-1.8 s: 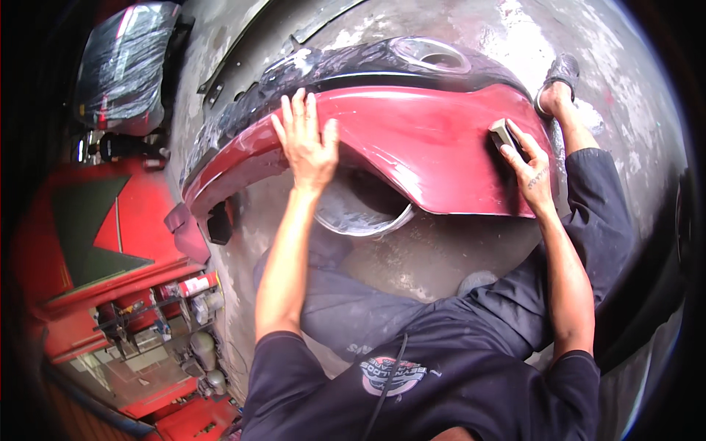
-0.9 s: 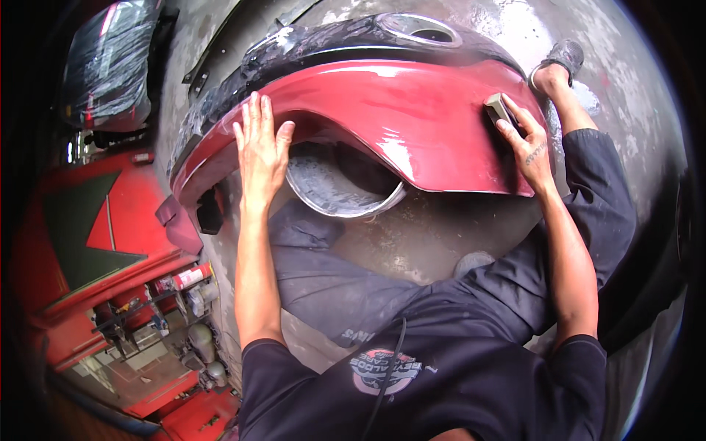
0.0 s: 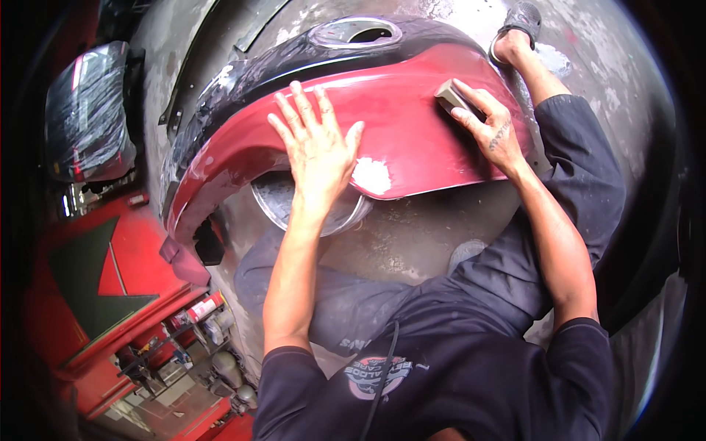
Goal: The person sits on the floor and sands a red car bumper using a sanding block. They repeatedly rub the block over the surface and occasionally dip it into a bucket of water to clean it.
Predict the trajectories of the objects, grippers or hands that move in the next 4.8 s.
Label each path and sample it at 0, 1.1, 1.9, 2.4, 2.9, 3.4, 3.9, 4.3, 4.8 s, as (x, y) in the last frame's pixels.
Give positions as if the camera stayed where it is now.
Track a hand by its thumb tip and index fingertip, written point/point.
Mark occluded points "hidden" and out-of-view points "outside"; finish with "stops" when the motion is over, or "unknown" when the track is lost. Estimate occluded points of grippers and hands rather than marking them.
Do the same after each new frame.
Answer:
sanding block: (453, 98) (460, 94) (462, 92) (472, 89) (474, 97) (481, 141) (476, 134) (453, 124) (440, 137)
left hand: (358, 124)/(317, 87) (361, 151)/(328, 114) (410, 154)/(376, 107) (427, 180)/(414, 137) (417, 188)/(385, 144) (470, 226)/(476, 208) (407, 144)/(440, 134) (427, 146)/(452, 140) (422, 155)/(442, 152)
right hand: (455, 112)/(456, 84) (462, 106)/(464, 79) (462, 105)/(466, 78) (470, 99)/(476, 75) (474, 107)/(481, 81) (484, 152)/(487, 123) (474, 150)/(484, 120) (446, 135)/(458, 115) (441, 146)/(455, 119)

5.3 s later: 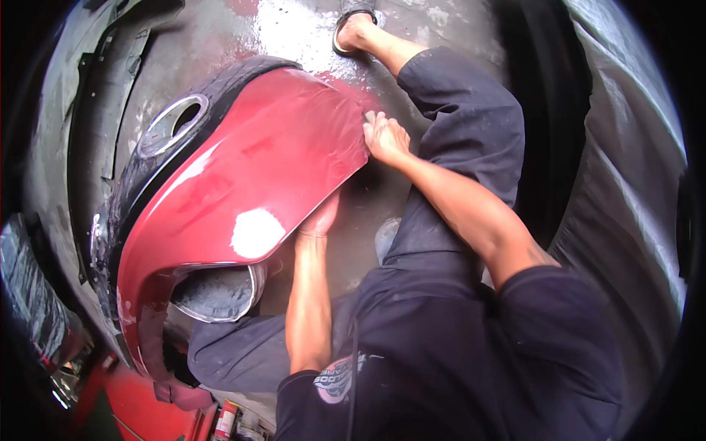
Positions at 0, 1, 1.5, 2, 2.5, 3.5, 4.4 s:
sanding block: (371, 121) (346, 150) (358, 140) (353, 104) (316, 100) (238, 174) (363, 114)
left hand: (297, 176)/(314, 159) (296, 183)/(307, 164) (296, 181)/(308, 163) (302, 178)/(313, 163) (295, 182)/(310, 163) (290, 195)/(303, 178) (295, 178)/(311, 159)
right hand: (365, 126)/(378, 118) (344, 161)/(355, 140) (352, 146)/(366, 134) (343, 112)/(357, 95) (308, 116)/(320, 89) (250, 191)/(235, 162) (356, 119)/(369, 106)

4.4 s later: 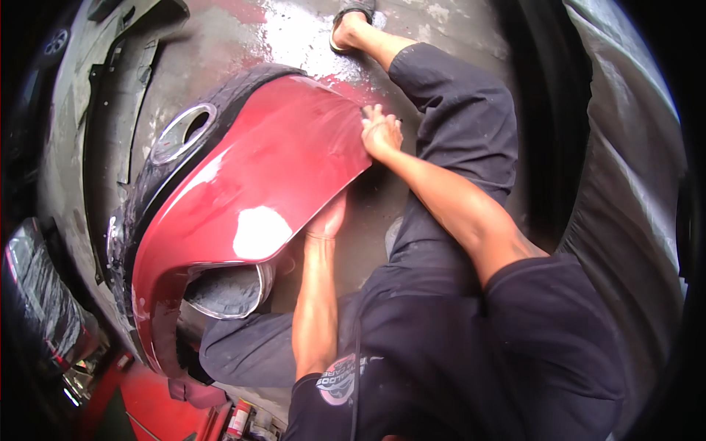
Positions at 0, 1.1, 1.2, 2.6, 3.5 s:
sanding block: (370, 116) (312, 156) (311, 158) (305, 186) (307, 165)
yellow-backed sandpaper sheet: hidden (311, 165) (309, 168) (301, 183) (304, 205)
left hand: (303, 179)/(319, 161) (328, 184)/(297, 168) (330, 184)/(295, 169) (326, 204)/(275, 173) (278, 210)/(280, 184)
right hand: (363, 120)/(375, 107) (328, 175)/(304, 137) (328, 182)/(304, 139) (328, 197)/(302, 161) (323, 184)/(309, 143)

